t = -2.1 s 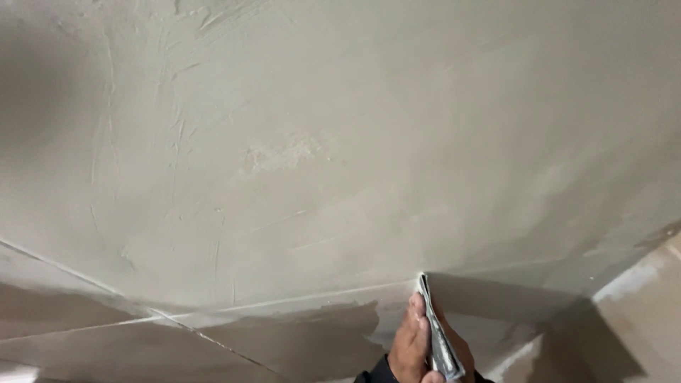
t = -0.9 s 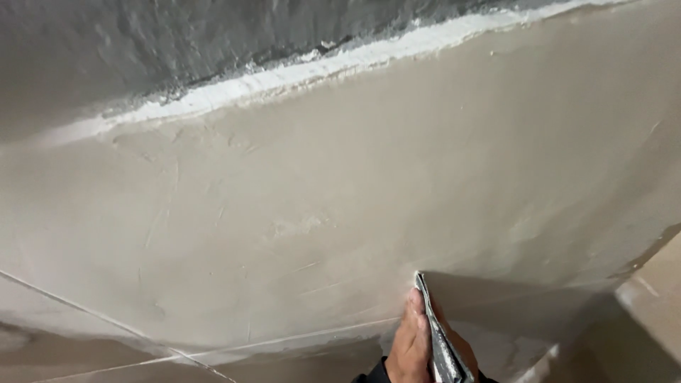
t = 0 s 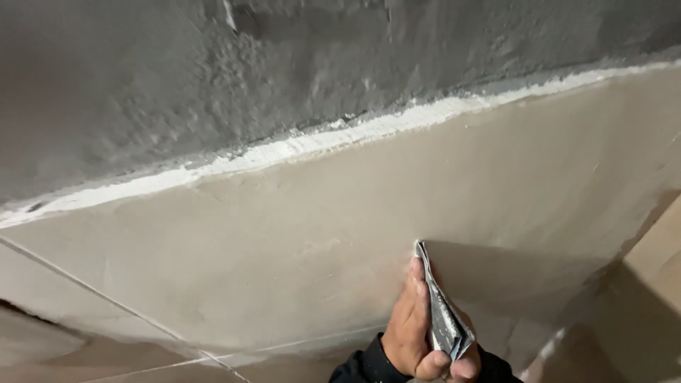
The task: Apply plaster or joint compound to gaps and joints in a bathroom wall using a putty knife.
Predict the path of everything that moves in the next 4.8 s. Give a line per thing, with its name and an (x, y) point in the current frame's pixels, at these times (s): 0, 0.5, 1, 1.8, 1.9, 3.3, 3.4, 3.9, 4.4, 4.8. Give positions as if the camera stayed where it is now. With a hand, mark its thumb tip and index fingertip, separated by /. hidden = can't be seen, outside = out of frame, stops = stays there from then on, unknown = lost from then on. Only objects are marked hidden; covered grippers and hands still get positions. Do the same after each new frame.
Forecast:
plaster-stained folded gray sandpaper sheets: (443, 314) (423, 312) (404, 276) (404, 213) (414, 228) (433, 287) (435, 297) (427, 253) (419, 175) (427, 229)
left hand: (440, 356)/(419, 282) (424, 358)/(394, 268) (402, 327)/(371, 229) (395, 275)/(360, 172) (404, 293)/(370, 195) (429, 337)/(401, 252) (431, 343)/(404, 261) (423, 314)/(388, 220) (416, 243)/(368, 140) (417, 290)/(378, 198)
right hand: (461, 359)/(431, 282) (443, 378)/(409, 261) (414, 349)/(400, 228) (435, 268)/(404, 206) (441, 286)/(413, 219) (451, 346)/(428, 259) (454, 356)/(426, 262) (447, 307)/(428, 242) (462, 230)/(420, 167) (454, 283)/(426, 220)

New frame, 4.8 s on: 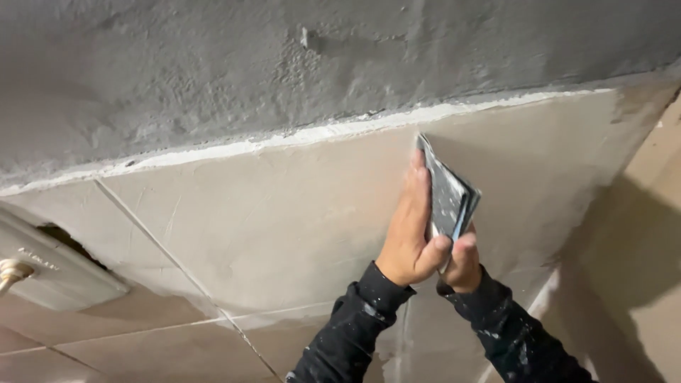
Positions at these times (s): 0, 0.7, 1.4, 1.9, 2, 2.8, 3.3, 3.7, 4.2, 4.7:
plaster-stained folded gray sandpaper sheets: (449, 197) (444, 239) (447, 205) (444, 220) (447, 207) (457, 240) (451, 285) (456, 251) (461, 246) (442, 274)
left hand: (446, 237)/(418, 168) (443, 273)/(419, 209) (448, 237)/(419, 170) (449, 250)/(420, 183) (448, 240)/(419, 173) (457, 272)/(434, 208) (451, 311)/(433, 255) (459, 283)/(431, 221) (462, 280)/(435, 218) (445, 300)/(420, 245)
right hand: (466, 242)/(442, 197) (463, 281)/(434, 219) (464, 240)/(441, 197) (464, 254)/(439, 213) (468, 241)/(442, 204) (474, 279)/(443, 225) (466, 320)/(439, 261) (477, 292)/(441, 225) (478, 291)/(442, 227) (461, 309)/(430, 247)

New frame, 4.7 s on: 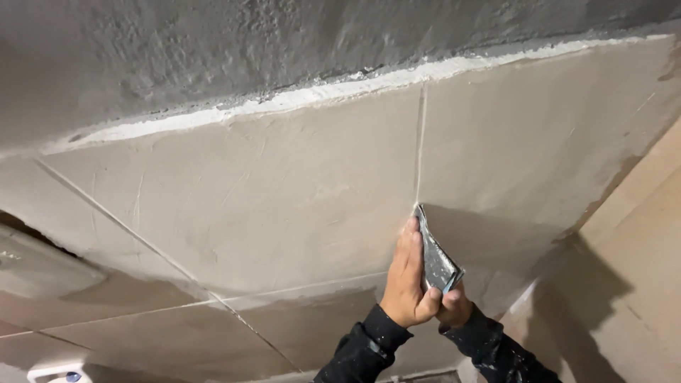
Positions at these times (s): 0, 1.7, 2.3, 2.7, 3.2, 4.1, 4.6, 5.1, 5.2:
plaster-stained folded gray sandpaper sheets: (437, 260) outside (516, 244) (509, 226) (504, 230) (460, 269) (459, 282) (453, 291) (452, 295)
left hand: (439, 287)/(415, 229) (427, 372)/(435, 366) (494, 256)/(510, 248) (474, 228)/(490, 220) (467, 228)/(485, 219) (442, 262)/(456, 259) (441, 272)/(456, 268) (436, 280)/(450, 276) (435, 286)/(448, 282)
right hand: (456, 296)/(427, 231) outside (502, 223)/(527, 201) (482, 183)/(509, 178) (475, 185)/(497, 185) (444, 230)/(458, 237) (444, 244)/(455, 250) (438, 257)/(448, 263) (437, 262)/(446, 267)

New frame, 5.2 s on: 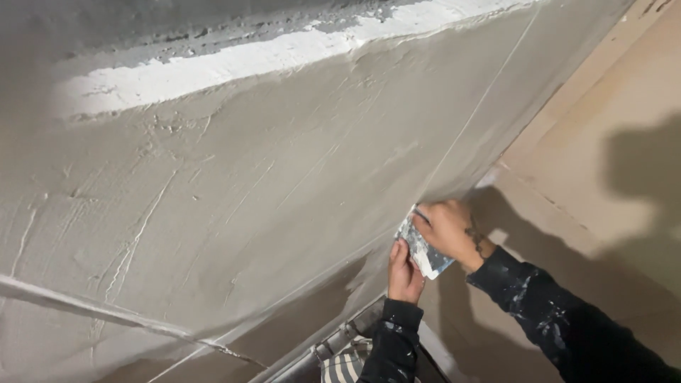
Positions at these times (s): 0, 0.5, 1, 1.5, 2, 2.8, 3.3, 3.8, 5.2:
plaster-stained folded gray sandpaper sheets: (426, 243) (423, 230) (453, 207) (439, 247) (431, 329) (403, 357) outside outside outside
left hand: (400, 240)/(409, 233) (397, 231)/(402, 229) (417, 212)/(422, 207) (408, 252)/(415, 242) (407, 305)/(404, 282) (394, 382)/(371, 339) outside outside outside
right hand: (411, 216)/(419, 218) (408, 206)/(420, 208) (433, 181)/(448, 180) (439, 272)/(438, 261) (445, 328)/(439, 332) (415, 342)/(413, 335) outside outside outside

